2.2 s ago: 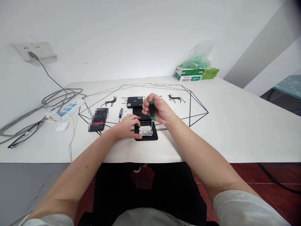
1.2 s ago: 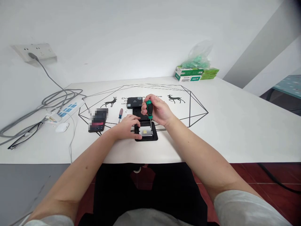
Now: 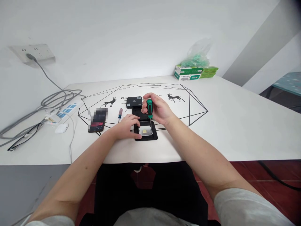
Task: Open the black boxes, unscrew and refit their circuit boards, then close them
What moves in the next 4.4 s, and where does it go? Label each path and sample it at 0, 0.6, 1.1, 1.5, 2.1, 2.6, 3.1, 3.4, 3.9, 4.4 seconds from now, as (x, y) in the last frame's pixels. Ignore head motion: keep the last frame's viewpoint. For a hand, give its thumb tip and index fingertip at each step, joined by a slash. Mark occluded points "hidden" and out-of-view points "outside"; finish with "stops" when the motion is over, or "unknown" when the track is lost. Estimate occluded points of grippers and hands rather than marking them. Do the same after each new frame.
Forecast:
green and black screwdriver: (150, 112) (152, 107) (147, 106) (150, 105) (155, 106) (162, 108) (169, 111) stops
left hand: (141, 139)/(139, 129) (142, 136)/(141, 127) (143, 126)/(138, 129) (138, 120)/(137, 124) (127, 114)/(128, 111) (136, 120)/(134, 112) (133, 117)/(131, 114) (125, 117)/(129, 114) (126, 116)/(127, 118) (141, 134)/(142, 120)
right hand: (151, 92)/(145, 99) (156, 89)/(153, 89) (153, 92)/(154, 90) (156, 88)/(155, 89) (151, 90)/(152, 93) (164, 108)/(166, 107) (144, 118)/(143, 116) (142, 133)/(139, 125) (146, 137)/(142, 129) (148, 136)/(146, 131)

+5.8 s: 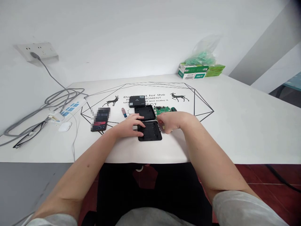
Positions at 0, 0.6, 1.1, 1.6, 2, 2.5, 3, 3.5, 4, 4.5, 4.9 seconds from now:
green circuit board: (163, 110) (163, 110) (163, 110) (161, 114) (161, 113) (160, 110) (161, 101) (143, 110) (142, 110) (142, 112) (145, 111)
left hand: (142, 136)/(144, 129) (142, 136)/(144, 129) (142, 136)/(144, 129) (143, 138)/(144, 131) (143, 137)/(144, 130) (142, 124)/(142, 123) (132, 103)/(132, 102) (145, 124)/(140, 106) (142, 118)/(139, 106) (141, 117)/(140, 111) (140, 118)/(139, 112)
right hand: (169, 133)/(162, 128) (167, 133)/(162, 128) (164, 129)/(163, 123) (160, 125)/(162, 121) (166, 122)/(162, 122) (162, 113)/(161, 113) (164, 101)/(161, 100) (145, 112)/(141, 114) (145, 112)/(141, 114) (143, 118)/(142, 116) (154, 106)/(155, 109)

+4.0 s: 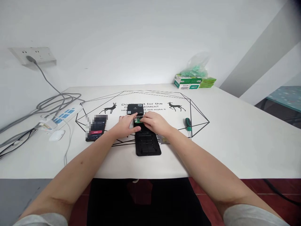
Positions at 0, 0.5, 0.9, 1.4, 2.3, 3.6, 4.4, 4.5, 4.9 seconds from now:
silver metal plate with yellow pad: (164, 141) (164, 141) (164, 141) (164, 141) (164, 141) (165, 139) (163, 137) (162, 136) (160, 132)
left hand: (141, 127)/(137, 114) (139, 126)/(138, 120) (138, 127)/(137, 120) (138, 128)/(138, 120) (139, 128)/(137, 120) (137, 130)/(137, 120) (140, 137)/(140, 122) (140, 142)/(143, 122) (138, 147)/(142, 124)
right hand: (143, 121)/(139, 122) (141, 127)/(140, 125) (152, 114)/(153, 118) (149, 119)/(150, 119) (148, 120)/(153, 122) (158, 139)/(163, 131) (166, 142)/(163, 132) (165, 144)/(159, 132) (162, 138)/(161, 130)

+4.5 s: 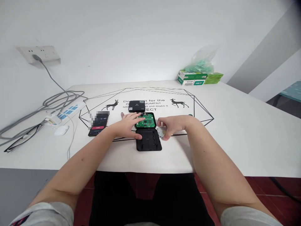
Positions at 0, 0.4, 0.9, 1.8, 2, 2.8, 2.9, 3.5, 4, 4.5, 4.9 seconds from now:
green and black screwdriver: (191, 116) (191, 116) (191, 116) (191, 116) (191, 116) (147, 108) (144, 110) (144, 109) (149, 107) stops
silver metal plate with yellow pad: (163, 132) (161, 128) (147, 138) stops
left hand: (141, 138)/(145, 119) (139, 143)/(144, 121) (138, 144)/(144, 122) (139, 136)/(141, 118) (127, 117)/(130, 112) (124, 115)/(128, 112) (123, 111)/(127, 109) (127, 108)/(127, 109) (134, 118)/(135, 116) (134, 119)/(135, 116) (136, 121)/(136, 118)
right hand: (166, 140)/(161, 128) (162, 134)/(162, 127) (149, 146)/(152, 138) (144, 141)/(149, 134) (168, 108)/(176, 108) (152, 102)/(155, 103) (147, 107)/(151, 105) (149, 106)/(152, 105) (154, 100)/(158, 103) (154, 101)/(157, 102) (153, 101)/(156, 102)

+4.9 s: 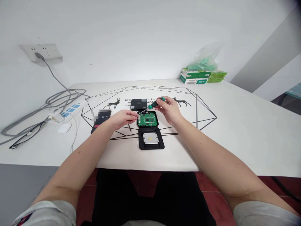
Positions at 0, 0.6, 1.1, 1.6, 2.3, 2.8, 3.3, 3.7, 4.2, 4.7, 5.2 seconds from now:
green and black screwdriver: (152, 105) (154, 108) (158, 104) (155, 104) (156, 106) (148, 113) (148, 115) (149, 116) (147, 116) (148, 115) (149, 113)
left hand: (138, 119)/(138, 116) (141, 124)/(141, 122) (140, 120)/(140, 118) (140, 119)/(139, 118) (143, 126)/(145, 122) (141, 132)/(144, 133) (141, 133)/(147, 133) (142, 130)/(144, 131) (139, 121)/(141, 121) (139, 122)/(141, 121) (132, 117)/(133, 116)
right hand: (156, 100)/(158, 101) (153, 105)/(154, 100) (161, 97)/(163, 96) (159, 99)/(161, 97) (159, 101)/(161, 91) (148, 113)/(145, 102) (144, 118)/(144, 107) (152, 113)/(144, 103) (152, 110)/(145, 106) (152, 107)/(147, 105) (150, 109)/(155, 105)

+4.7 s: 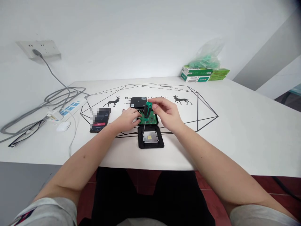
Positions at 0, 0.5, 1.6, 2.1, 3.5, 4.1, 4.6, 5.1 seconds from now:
left hand: (139, 121)/(141, 119) (131, 115)/(133, 114) (128, 115)/(131, 118) (129, 115)/(133, 116) (140, 117)/(141, 119) (141, 120)/(141, 121) (142, 122)/(141, 122) (142, 123)/(140, 122)
right hand: (152, 105)/(147, 103) (149, 107)/(155, 104) (149, 109)/(149, 103) (149, 111)/(150, 104) (144, 115)/(152, 106) (146, 113)/(151, 106) (146, 114)/(151, 106) (146, 116)/(150, 107)

